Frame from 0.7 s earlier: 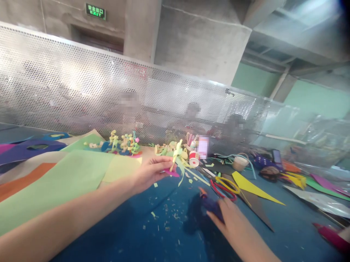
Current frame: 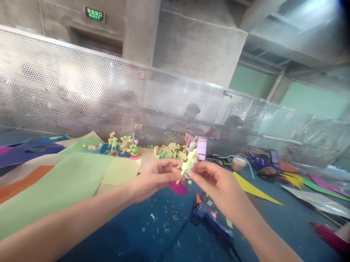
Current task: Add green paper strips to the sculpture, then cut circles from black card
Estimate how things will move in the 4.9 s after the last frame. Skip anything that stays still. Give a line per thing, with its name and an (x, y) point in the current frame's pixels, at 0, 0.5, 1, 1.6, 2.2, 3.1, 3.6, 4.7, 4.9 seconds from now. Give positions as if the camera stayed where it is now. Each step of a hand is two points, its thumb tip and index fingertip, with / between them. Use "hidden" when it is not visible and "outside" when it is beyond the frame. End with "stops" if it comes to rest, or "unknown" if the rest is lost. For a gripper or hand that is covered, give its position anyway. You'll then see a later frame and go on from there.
green paper sculpture on a pink base: (186, 167) (187, 167) (183, 165) (177, 161) (178, 163) (176, 161) (172, 179) (183, 177) (178, 169)
left hand: (181, 176)/(183, 165) (182, 177)/(184, 170) (181, 175)/(181, 168) (172, 167)/(173, 160) (174, 171)/(176, 165) (173, 166)/(171, 165) (175, 185)/(178, 185) (180, 188)/(181, 173) (179, 184)/(178, 169)
right hand: (192, 173)/(190, 173) (190, 173)/(188, 173) (181, 169)/(183, 169) (196, 156)/(192, 149) (186, 153)/(183, 148) (186, 181)/(177, 171) (181, 189)/(177, 192) (182, 170)/(183, 173) (180, 172)/(182, 174)

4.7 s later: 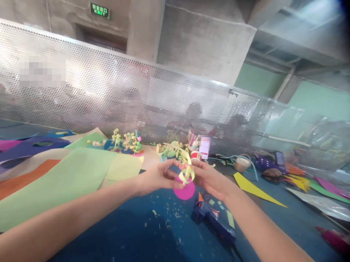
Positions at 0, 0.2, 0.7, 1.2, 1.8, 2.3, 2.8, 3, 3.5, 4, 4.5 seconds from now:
green paper sculpture on a pink base: (186, 175) (181, 167) (182, 180) (180, 175) (181, 174) (181, 173) (181, 171) (182, 171) (182, 160) (178, 158) (180, 162)
left hand: (183, 186)/(184, 171) (182, 182)/(181, 167) (181, 197)/(183, 184) (178, 191)/(179, 172) (177, 188)/(180, 169) (177, 186)/(179, 174) (178, 184)/(180, 175) (178, 183)/(179, 176) (180, 171)/(179, 167) (176, 170)/(176, 165) (177, 174)/(177, 170)
right hand: (185, 168)/(187, 171) (184, 170)/(185, 172) (187, 169)/(183, 165) (186, 183)/(185, 183) (186, 181)/(180, 180) (183, 182)/(178, 184) (181, 181)/(179, 182) (180, 181)/(181, 181) (181, 169)/(180, 169) (187, 172)/(186, 166) (198, 182)/(184, 182)

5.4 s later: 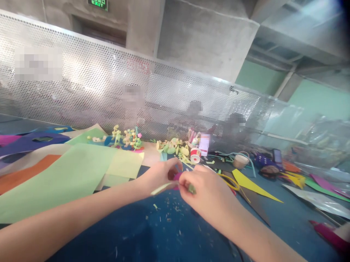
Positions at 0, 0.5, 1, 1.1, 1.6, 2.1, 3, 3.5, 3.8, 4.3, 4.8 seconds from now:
green paper sculpture on a pink base: (180, 180) (190, 186) (187, 167) (187, 167) (187, 165) (186, 161) (186, 153) (182, 152) (180, 149) (179, 148) (177, 148)
blue hot glue gun: (216, 226) (216, 226) (216, 226) (216, 226) (216, 226) (216, 226) (216, 226) (216, 226) (216, 226) (212, 209) (229, 192)
left hand: (178, 185)/(182, 173) (183, 183)/(181, 168) (184, 175)/(185, 165) (184, 176)/(185, 165) (182, 177)/(183, 170) (182, 174)/(181, 168) (183, 166)/(182, 161) (181, 165)/(179, 161) (179, 163)/(176, 158) (177, 162)/(175, 157) (176, 162)/(174, 158)
right hand: (184, 185)/(185, 190) (187, 175)/(184, 174) (190, 169)/(192, 162) (191, 169)/(188, 161) (192, 171)/(187, 168) (189, 173)/(184, 172) (183, 163)/(182, 164) (187, 161)/(185, 162) (203, 171)/(203, 173) (207, 212)/(209, 203) (222, 200)/(216, 196)

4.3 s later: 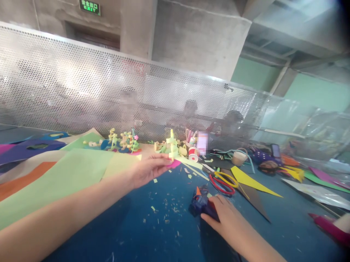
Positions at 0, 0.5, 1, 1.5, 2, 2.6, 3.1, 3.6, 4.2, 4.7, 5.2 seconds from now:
green paper sculpture on a pink base: (173, 148) (171, 149) (173, 151) (176, 154) (177, 155) (176, 153) (178, 154) (182, 159) (180, 159) (179, 160) (180, 157)
blue hot glue gun: (208, 208) (220, 190) (205, 180) (206, 177) (206, 177) (258, 194) (252, 225) (240, 223) stops
left hand: (171, 163)/(169, 158) (170, 162)/(169, 158) (173, 166)/(171, 162) (173, 168)/(173, 162) (174, 169)/(173, 163) (173, 167)/(171, 161) (176, 169)/(174, 163) (178, 175)/(179, 169) (177, 175)/(180, 168) (177, 178)/(179, 175) (176, 174)/(176, 162)
right hand: (205, 211)/(206, 202) (215, 199)/(210, 195) (203, 184)/(197, 196) (202, 182)/(200, 199) (202, 183)/(203, 202) (249, 202)/(236, 207) (232, 197)/(232, 188) (185, 172)/(183, 172) (183, 171)/(177, 169) (178, 173)/(177, 173) (178, 167)/(179, 169)

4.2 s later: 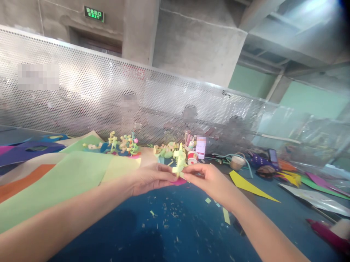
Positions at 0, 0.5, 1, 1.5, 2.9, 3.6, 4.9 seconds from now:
green paper sculpture on a pink base: (180, 164) (180, 165) (181, 162) (172, 156) (166, 161) (171, 172) (170, 185)
blue hot glue gun: (239, 226) (239, 226) (239, 226) (239, 226) hidden (277, 217) (264, 215)
left hand: (177, 179)/(180, 173) (178, 182)/(179, 179) (176, 178)/(176, 166) (171, 170)/(170, 164) (165, 174)/(164, 168) (169, 182)/(167, 175) (164, 187)/(170, 177)
right hand: (184, 175)/(178, 173) (178, 177)/(177, 178) (179, 171)/(179, 173) (185, 170)/(183, 166) unknown

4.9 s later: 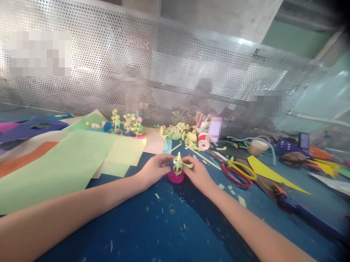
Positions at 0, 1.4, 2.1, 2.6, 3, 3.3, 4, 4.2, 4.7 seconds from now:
green paper sculpture on a pink base: (177, 168) (181, 171) (180, 171) (180, 165) (179, 161) (179, 161) (180, 161) (180, 160) (180, 158)
left hand: (170, 170)/(177, 159) (179, 179)/(182, 161) (177, 181)/(181, 162) (179, 175)/(178, 158) (179, 171)/(175, 157) (179, 172)/(174, 165) (179, 172)/(177, 168) (180, 170)/(177, 168) (179, 168)/(178, 165)
right hand: (180, 164)/(179, 164) (185, 173)/(179, 162) (181, 168)/(182, 165) (187, 164)/(182, 156) (187, 166)/(185, 164) (187, 169)/(185, 169) (179, 173)/(180, 172) (179, 171)/(182, 172) (179, 168)/(181, 168)

